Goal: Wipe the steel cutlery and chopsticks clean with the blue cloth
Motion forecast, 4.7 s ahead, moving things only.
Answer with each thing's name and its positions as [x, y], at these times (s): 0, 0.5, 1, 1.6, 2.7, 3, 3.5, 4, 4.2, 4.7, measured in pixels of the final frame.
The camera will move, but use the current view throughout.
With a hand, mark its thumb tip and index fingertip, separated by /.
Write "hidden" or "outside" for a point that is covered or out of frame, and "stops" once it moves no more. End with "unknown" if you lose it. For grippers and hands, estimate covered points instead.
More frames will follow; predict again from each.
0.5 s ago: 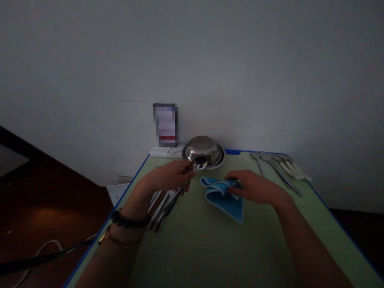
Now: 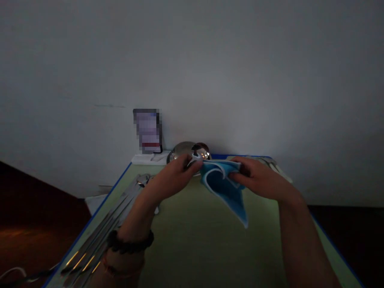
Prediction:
blue cloth with white trim: [224, 185] [219, 195] [219, 185] [218, 203] [206, 200] [215, 190] [222, 194] [230, 152] [209, 169] [220, 183]
steel spoon: [193, 158] [196, 160] [192, 160] [190, 166] [193, 161] [188, 159] [187, 162] [201, 171] [200, 171] [198, 169]
left hand: [202, 163]/[196, 169] [208, 174]/[205, 170] [204, 174]/[193, 177] [201, 189]/[205, 184] [202, 175]/[197, 172] [201, 177]/[201, 164] [200, 168]/[202, 170] [203, 177]/[203, 185] [201, 181]/[199, 190] [211, 179]/[208, 191]
right hand: [230, 175]/[226, 173] [227, 180]/[223, 184] [226, 184]/[224, 178] [235, 187]/[233, 196] [216, 193]/[213, 172] [227, 181]/[225, 170] [234, 174]/[234, 168] [243, 156]/[247, 153] [226, 186]/[223, 183] [218, 169]/[218, 163]

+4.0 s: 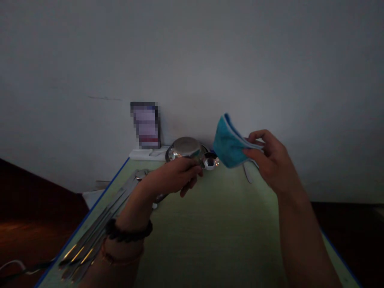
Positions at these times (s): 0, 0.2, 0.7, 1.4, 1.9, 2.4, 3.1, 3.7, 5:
blue cloth with white trim: [230, 146] [208, 162] [219, 177] [214, 154] [212, 153] [220, 148] [232, 141] [231, 182] [229, 181]
steel spoon: [200, 165] [199, 164] [197, 163] [194, 160] [196, 171] [198, 183] [216, 162] [208, 177] [205, 176]
left hand: [202, 170]/[202, 179] [200, 175]/[198, 183] [210, 173]/[207, 184] [202, 172]/[203, 179] [206, 169]/[201, 182] [213, 170]/[210, 184] [215, 169]/[211, 184] [205, 176]/[198, 186] [204, 175]/[195, 187]
right hand: [244, 149]/[247, 145] [226, 179]/[223, 176] [217, 162]/[218, 157] [232, 141]/[225, 142] [218, 147]/[221, 160] unknown

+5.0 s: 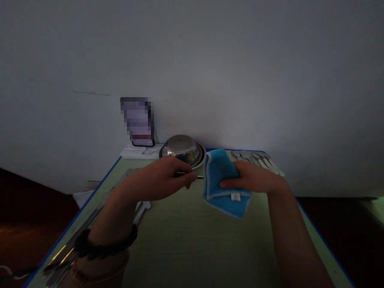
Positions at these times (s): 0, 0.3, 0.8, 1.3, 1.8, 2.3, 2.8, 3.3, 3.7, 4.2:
blue cloth with white trim: [223, 182] [223, 179] [231, 147] [234, 144] [240, 141] [243, 139] [238, 141] [232, 144] [238, 142] [229, 147]
steel spoon: [199, 177] [200, 174] [209, 158] [215, 159] [225, 167] [222, 164] [217, 166] [213, 164] [215, 159] [209, 163]
left hand: [198, 177]/[188, 189] [197, 175]/[190, 188] [197, 164]/[189, 180] [211, 172]/[205, 184] [202, 197]/[200, 190] [202, 188]/[198, 196] [210, 180]/[204, 190] [204, 186]/[197, 202] [198, 188]/[191, 202] [201, 178]/[180, 197]
right hand: [221, 188]/[222, 187] [221, 181]/[222, 183] [230, 144]/[230, 159] [236, 139]/[228, 145] [242, 138]/[234, 139] [244, 138]/[236, 138] unknown

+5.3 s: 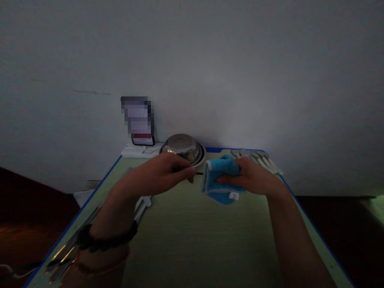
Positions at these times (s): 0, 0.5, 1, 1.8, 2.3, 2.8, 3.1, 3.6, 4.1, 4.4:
blue cloth with white trim: [223, 178] [221, 177] [221, 174] [223, 164] [224, 159] [245, 139] [247, 138] [251, 136] [243, 140] [237, 143]
steel spoon: [200, 173] [199, 172] [200, 171] [202, 165] [204, 160] [220, 155] [221, 156] [222, 166] [224, 172] [216, 169]
left hand: [196, 172]/[192, 182] [195, 172]/[190, 183] [195, 170]/[189, 182] [196, 165]/[192, 178] [196, 162]/[191, 176] [209, 161]/[203, 180] [212, 166]/[207, 187] [198, 192]/[197, 194] [212, 202]/[204, 209] [211, 185]/[198, 198]
right hand: [219, 182]/[224, 183] [218, 180]/[218, 178] [218, 177]/[220, 176] [220, 166]/[222, 167] [227, 158]/[225, 158] [241, 139]/[234, 146] unknown

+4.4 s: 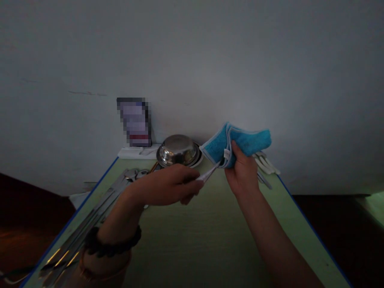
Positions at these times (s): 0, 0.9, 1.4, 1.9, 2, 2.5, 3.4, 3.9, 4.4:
blue cloth with white trim: [234, 144] [234, 150] [230, 147] [216, 185] [216, 183] [218, 178] stops
steel spoon: [213, 170] [205, 167] [209, 162] [209, 208] [207, 204] [208, 195] [207, 190] [209, 190] [209, 196]
left hand: [208, 186]/[195, 199] [194, 181]/[179, 198] [201, 182]/[189, 201] [217, 217]/[214, 227] [211, 211]/[212, 215] [206, 202]/[208, 199] [199, 198]/[204, 197] [202, 200]/[206, 198] [206, 205]/[209, 205]
right hand: [233, 140]/[233, 137] [228, 154]/[226, 152] [231, 139]/[227, 137] [219, 180]/[217, 178] [217, 178]/[215, 178] [225, 168]/[216, 168] [229, 168]/[222, 169] [224, 172]/[221, 171] [220, 178]/[219, 175]

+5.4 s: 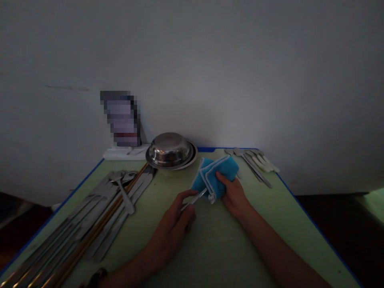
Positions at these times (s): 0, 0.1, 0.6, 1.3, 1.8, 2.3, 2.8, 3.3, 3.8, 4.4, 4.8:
blue cloth with white trim: [214, 176] [214, 176] [213, 180] [213, 180] [212, 181] [210, 182] [219, 175] [219, 175] [217, 176] [206, 184] [208, 183]
steel spoon: [200, 194] [201, 196] [199, 197] [201, 201] [201, 202] [200, 202] [207, 196] [207, 196] [205, 196] [199, 205] [203, 209]
left hand: [194, 205]/[198, 194] [196, 207]/[198, 197] [189, 198]/[179, 223] [199, 212]/[186, 236] [200, 213]/[186, 236] [199, 212]/[185, 236] [194, 207]/[203, 198] [196, 208]/[197, 201] [198, 208]/[197, 224] [200, 212]/[195, 233] [202, 222]/[192, 242]
right hand: [217, 173]/[215, 170] [216, 174]/[214, 171] [216, 174]/[212, 172] [219, 171]/[215, 171] [217, 173]/[212, 173] [214, 177]/[211, 176] [226, 167]/[220, 166] [226, 167]/[219, 166] [222, 169]/[217, 169] [211, 179]/[207, 179] [215, 174]/[212, 173]

